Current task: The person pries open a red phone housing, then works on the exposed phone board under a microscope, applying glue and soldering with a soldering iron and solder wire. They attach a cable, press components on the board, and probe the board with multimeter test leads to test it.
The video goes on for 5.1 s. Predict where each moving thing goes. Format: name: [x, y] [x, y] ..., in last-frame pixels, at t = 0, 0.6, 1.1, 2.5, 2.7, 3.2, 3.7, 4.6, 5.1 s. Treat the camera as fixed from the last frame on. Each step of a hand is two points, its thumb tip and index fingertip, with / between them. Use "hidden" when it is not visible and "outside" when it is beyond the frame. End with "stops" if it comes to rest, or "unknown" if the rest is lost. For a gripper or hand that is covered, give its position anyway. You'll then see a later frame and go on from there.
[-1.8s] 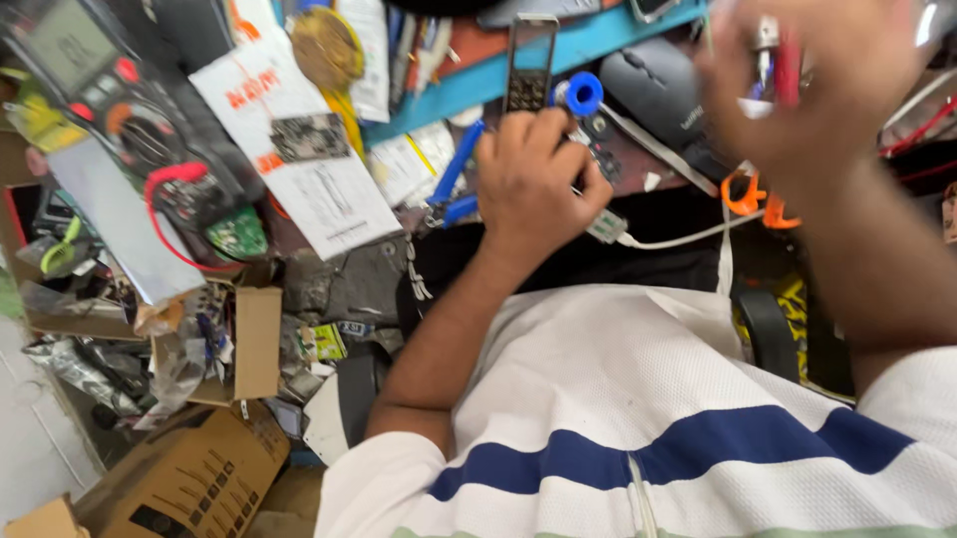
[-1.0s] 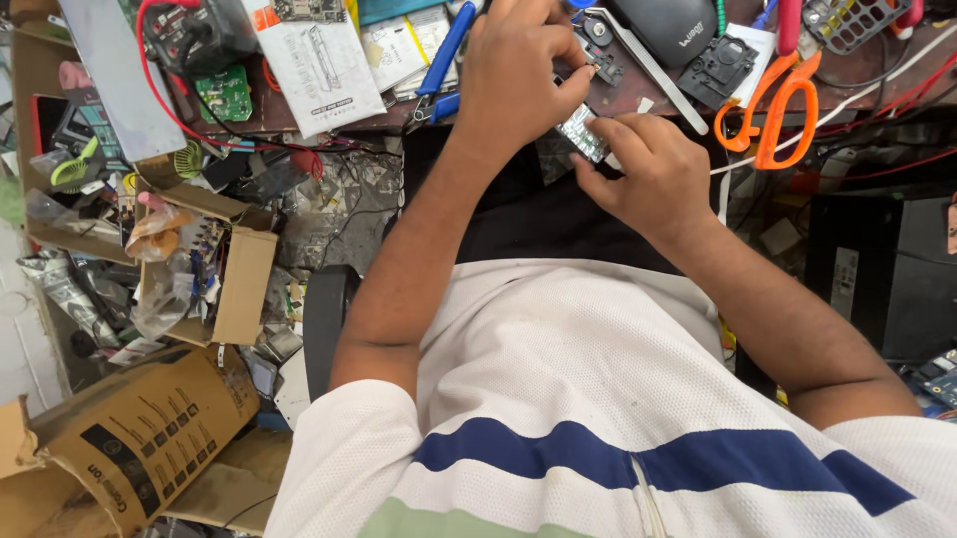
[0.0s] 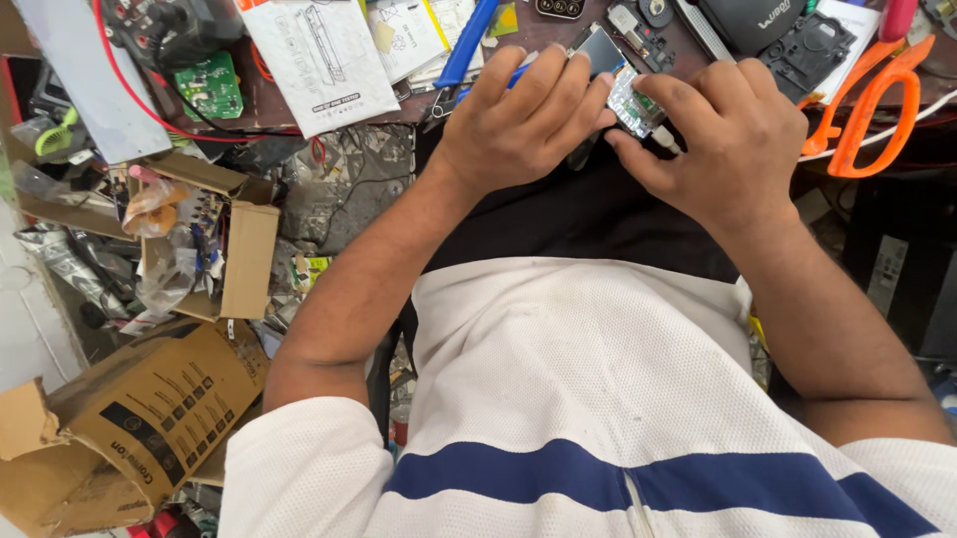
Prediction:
left hand: [602, 112]/[594, 70] [594, 114]/[593, 81] [587, 111]/[591, 87] [597, 119]/[590, 92] [603, 123]/[612, 106] [603, 128]/[620, 106] [607, 132]/[629, 111] [631, 123]/[613, 127] [626, 123]/[613, 127]
right hand: [624, 128]/[648, 90] [611, 124]/[647, 86] [623, 148]/[642, 95] [655, 140]/[644, 89] [655, 137]/[647, 88] [655, 130]/[644, 78] [671, 140]/[650, 89] stops

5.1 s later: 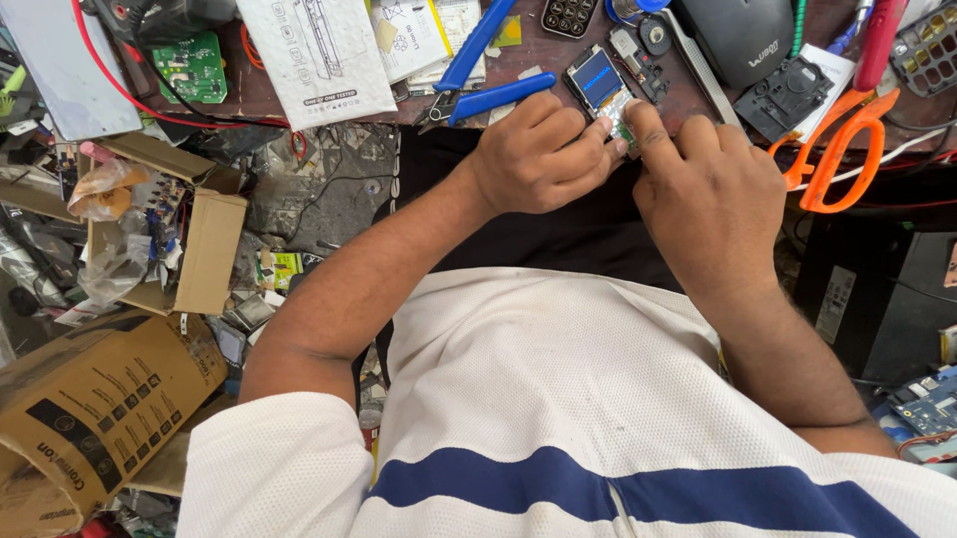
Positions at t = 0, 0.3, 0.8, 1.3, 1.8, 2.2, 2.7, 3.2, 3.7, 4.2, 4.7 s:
left hand: [617, 148]/[604, 151] [624, 149]/[599, 153] [612, 148]/[607, 147] [613, 150]/[602, 148] [602, 144]/[594, 151] [608, 149]/[617, 139] stops
right hand: [655, 162]/[640, 115] [653, 162]/[641, 116] [636, 162]/[634, 116] [630, 162]/[627, 120] [632, 159]/[620, 116] [621, 171]/[621, 103] [624, 181]/[642, 108] [656, 93]/[674, 80] [648, 95]/[669, 111] [650, 93]/[671, 110] [663, 98]/[638, 50]

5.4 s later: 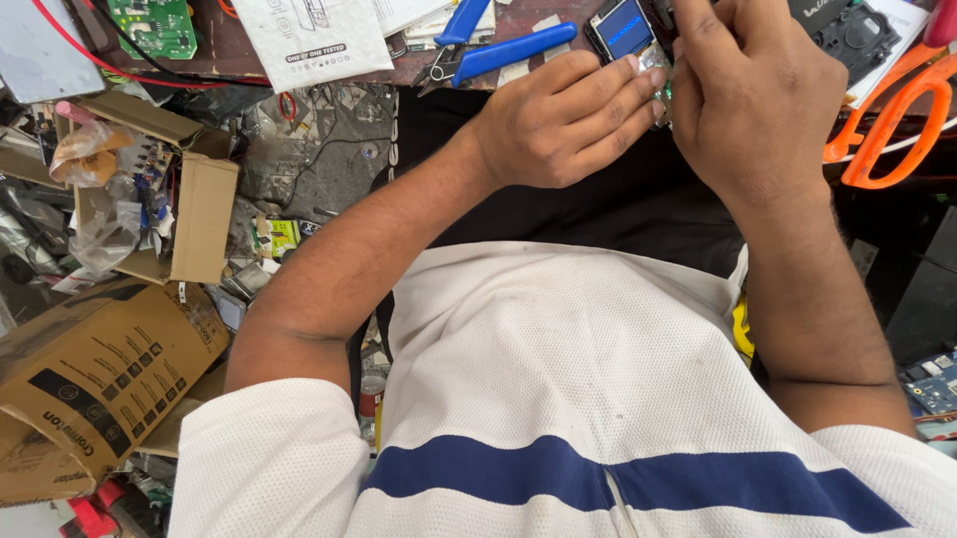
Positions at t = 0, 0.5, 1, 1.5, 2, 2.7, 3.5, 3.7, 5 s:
phone circuit board with screen: [634, 49] [634, 51] [638, 57] [640, 62] [646, 60] [642, 69] stops
red multimeter test lead: [108, 67] [108, 67] [108, 67] [108, 67] [236, 118] [336, 158] [447, 273] [517, 263] [288, 463]
black multimeter test lead: [147, 57] [147, 57] [147, 57] hidden hidden [385, 166] [424, 330] [497, 310] hidden
left hand: [634, 109]/[645, 99] [632, 109]/[647, 99] [631, 111]/[642, 98] [635, 148]/[646, 123] unknown
right hand: [704, 45]/outside [701, 43]/outside [746, 54]/[725, 17] [698, 93]/[704, 64] [625, 148]/[630, 136] [381, 220]/[335, 139] [460, 349]/[457, 326] [544, 347]/[540, 322] [829, 238]/[855, 230]

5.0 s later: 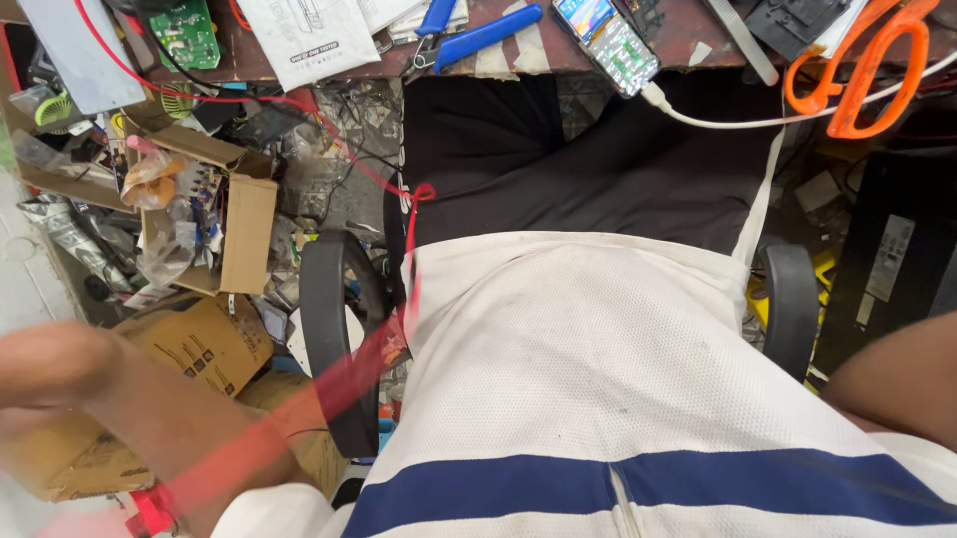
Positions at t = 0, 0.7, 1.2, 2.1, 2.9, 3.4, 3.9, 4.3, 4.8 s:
phone circuit board with screen: [607, 37] [607, 37] [607, 20] [607, 20] [607, 24] [604, 23] stops
red multimeter test lead: [299, 418] [477, 113] [579, 99] [606, 82] [589, 85] [578, 83] [557, 92] [557, 100] [564, 104]
black multimeter test lead: hidden [776, 53] [753, 11] [756, 8] [745, 27] [727, 32] [710, 42] [715, 51] [715, 50]
left hand: [171, 260]/[68, 300] [580, 97]/[567, 55] [636, 130]/[638, 94] [646, 119]/[644, 87] [641, 120]/[638, 88] [639, 122]/[637, 86] [646, 120]/[638, 81] [649, 121]/[637, 86] [640, 121]/[635, 86]
right hand: [808, 180]/[840, 173] [739, 12]/outside [698, 17]/outside [696, 12]/outside [679, 39]/[699, 28] [676, 39]/[697, 25] [677, 48]/[706, 44] [686, 46]/[715, 44] [677, 43]/[704, 31]

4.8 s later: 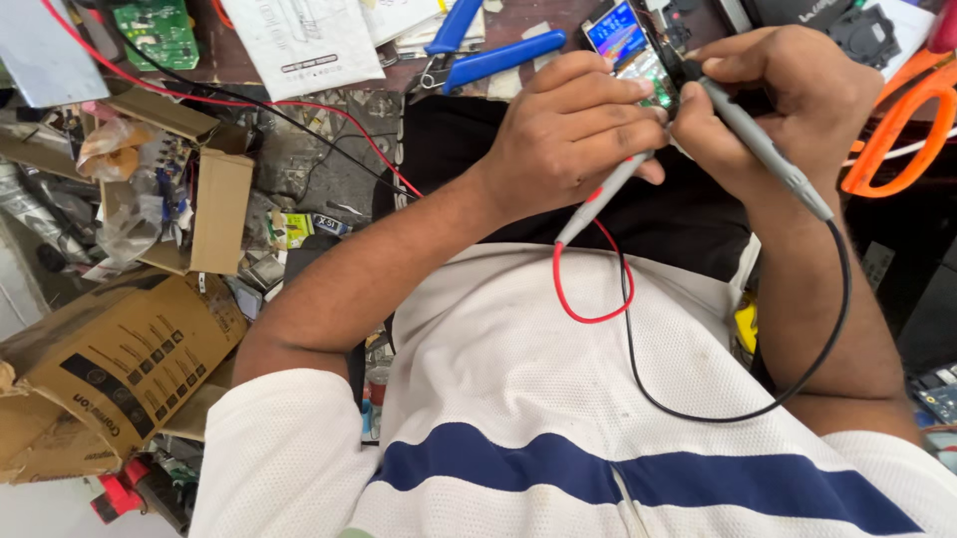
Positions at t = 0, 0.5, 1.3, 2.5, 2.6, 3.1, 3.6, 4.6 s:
red multimeter test lead: [601, 196] [600, 196] [603, 192] [586, 212] [561, 218] [598, 312] [469, 259] [513, 257]
black multimeter test lead: [757, 142] [757, 137] [759, 138] [774, 134] [772, 143] [641, 247] [629, 225] [597, 248]
left hand: [658, 173]/[656, 138] [661, 175]/[658, 138] [660, 172]/[656, 135] [656, 175]/[647, 137] [639, 167]/[635, 147] [598, 246]/[609, 216] [464, 268]/[449, 244] [477, 282]/[459, 260]
right hand: [702, 93]/[731, 86] [705, 86]/[726, 86] [698, 89]/[726, 90] [715, 79]/[738, 64] [716, 82]/[742, 66] [585, 236]/[590, 213] [579, 218]/[581, 202] [564, 245]/[576, 222]

